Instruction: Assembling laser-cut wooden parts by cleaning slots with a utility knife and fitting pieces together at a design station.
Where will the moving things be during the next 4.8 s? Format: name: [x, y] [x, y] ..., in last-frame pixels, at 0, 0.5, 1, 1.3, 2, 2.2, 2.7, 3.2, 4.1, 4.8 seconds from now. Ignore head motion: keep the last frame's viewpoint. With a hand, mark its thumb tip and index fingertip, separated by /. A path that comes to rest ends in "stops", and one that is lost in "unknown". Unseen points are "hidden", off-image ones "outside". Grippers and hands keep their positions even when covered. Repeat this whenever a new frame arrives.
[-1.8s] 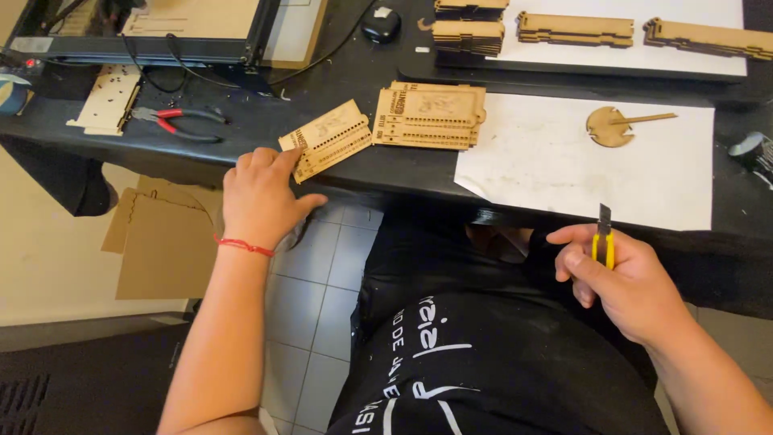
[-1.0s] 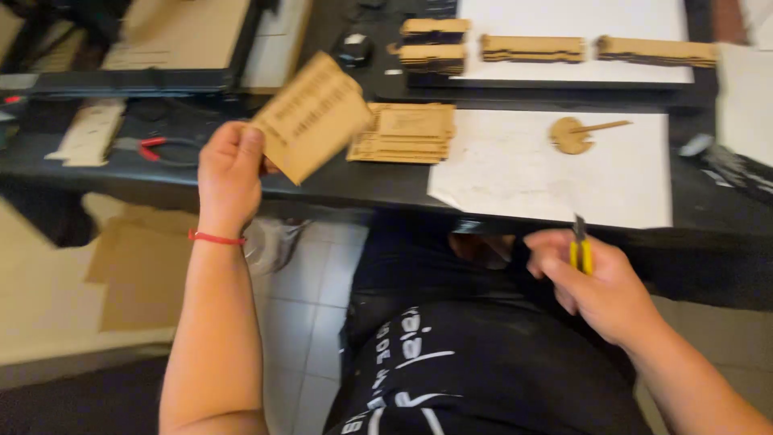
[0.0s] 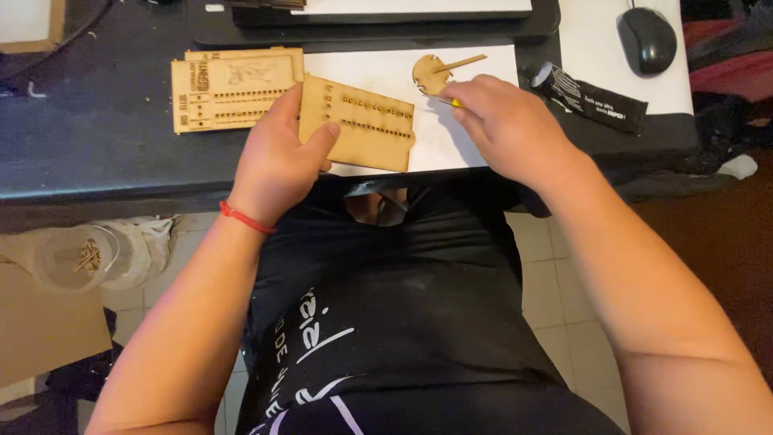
right hand: [459, 114]/[444, 95] [448, 128]/[427, 111] [442, 132]/[423, 114] [448, 129]/[422, 110] [436, 129]/[413, 107] [440, 129]/[411, 107] [436, 129]/[409, 107] [426, 122]/[399, 105] [423, 118]/[392, 106] [420, 120]/[392, 105]

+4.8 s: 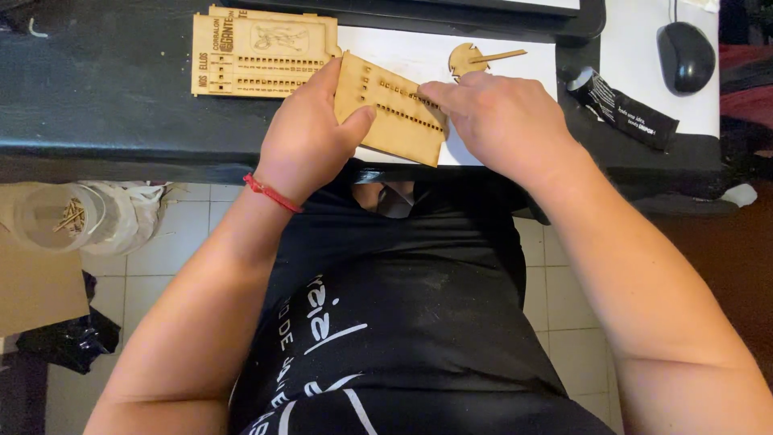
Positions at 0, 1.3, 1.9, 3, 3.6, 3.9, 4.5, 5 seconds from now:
right hand: [454, 113]/[426, 92] [455, 113]/[415, 93] [452, 104]/[416, 91] [452, 108]/[405, 86] [446, 104]/[408, 90] [436, 111]/[404, 89] [437, 105]/[395, 84] [426, 101]/[390, 80]

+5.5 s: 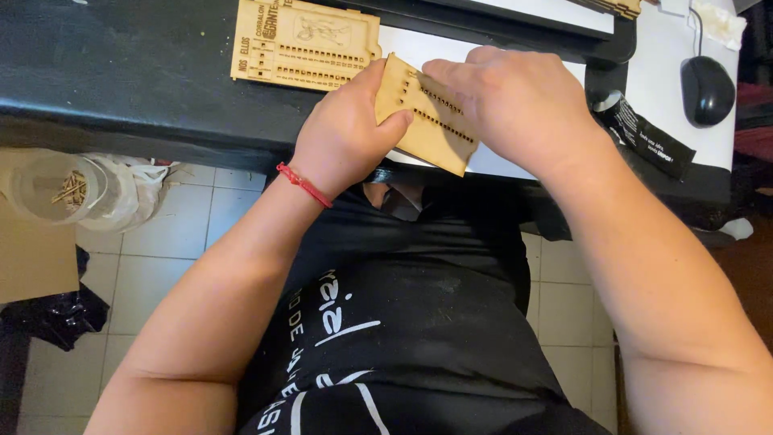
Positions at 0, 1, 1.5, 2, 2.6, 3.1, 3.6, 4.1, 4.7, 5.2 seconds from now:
perforated wooden panel: [425, 115] [427, 116] [416, 98] outside [128, 61] [127, 70] stops
yellow utility knife: hidden hidden hidden [517, 125] [555, 137] stops
black wired computer mouse: [708, 91] [708, 91] [708, 91] [708, 91] [708, 91] [708, 91] [708, 85] [692, 84] [694, 89] [695, 90]
left hand: [405, 115]/[399, 82] [404, 116]/[394, 74] [388, 87]/[386, 47] [124, 15]/outside [104, 100]/[61, 103] [374, 202]/[372, 143] [467, 190]/[455, 100] [451, 130]/[453, 94] [436, 114]/[435, 117] [413, 130]/[435, 108]
right hand: [467, 100]/[446, 92] [477, 92]/[442, 62] [533, 120]/[517, 95] [528, 136]/[512, 108] [432, 121]/[428, 61] [607, 121]/[603, 98] [732, 82]/[756, 51] [705, 80]/[735, 49] [711, 82]/[734, 53] [709, 81]/[727, 55]

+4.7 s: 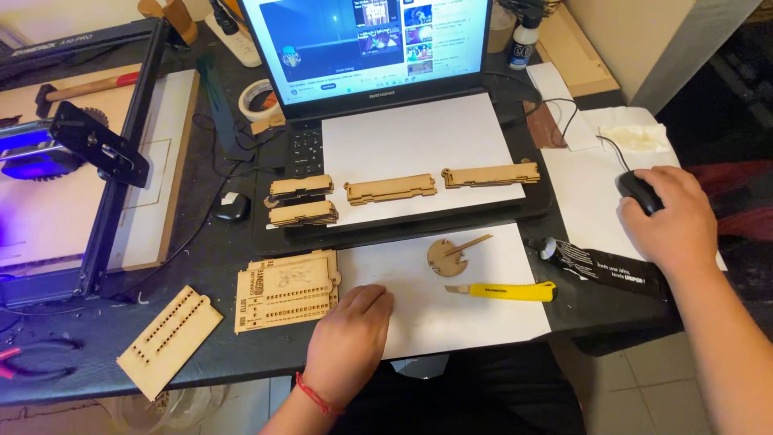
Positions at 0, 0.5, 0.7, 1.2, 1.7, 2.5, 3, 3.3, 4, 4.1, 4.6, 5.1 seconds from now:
left hand: [383, 313]/[383, 316] [372, 327]/[386, 303] [364, 334]/[386, 302] [358, 331]/[387, 304] [353, 331]/[382, 312] [353, 325]/[368, 323] [385, 306]/[376, 306] [385, 308]/[380, 284] [346, 335]/[376, 312] [353, 326]/[376, 311] [355, 318]/[365, 323] [355, 328]/[360, 333]

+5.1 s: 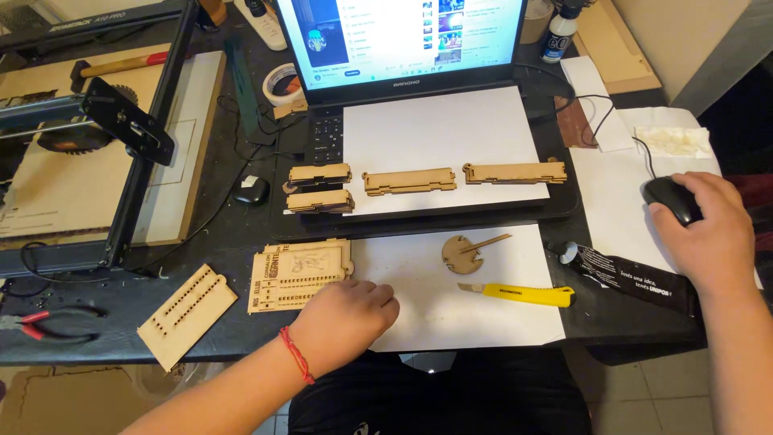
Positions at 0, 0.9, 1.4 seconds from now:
left hand: [369, 314]/[374, 319] [353, 304]/[371, 310] [346, 300]/[368, 309]
right hand: [660, 208]/[675, 178] [663, 211]/[668, 182] [662, 211]/[660, 187]

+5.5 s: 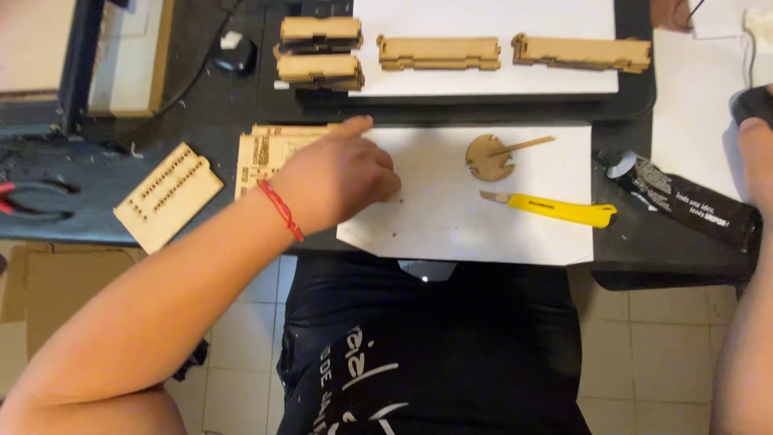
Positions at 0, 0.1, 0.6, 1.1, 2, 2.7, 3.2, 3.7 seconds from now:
black wired computer mouse: [756, 109] [761, 111] outside outside stops
left hand: [378, 185]/[368, 202] [379, 185]/[375, 200] [385, 187]/[388, 195] [400, 239]/[402, 209] [394, 203]/[385, 211] [399, 207]/[380, 214] [392, 204]/[385, 207] [383, 199]/[392, 195]
right hand: [753, 122]/[754, 95] [754, 121]/[765, 93] [761, 119]/outside [760, 112]/outside [764, 111]/outside stops

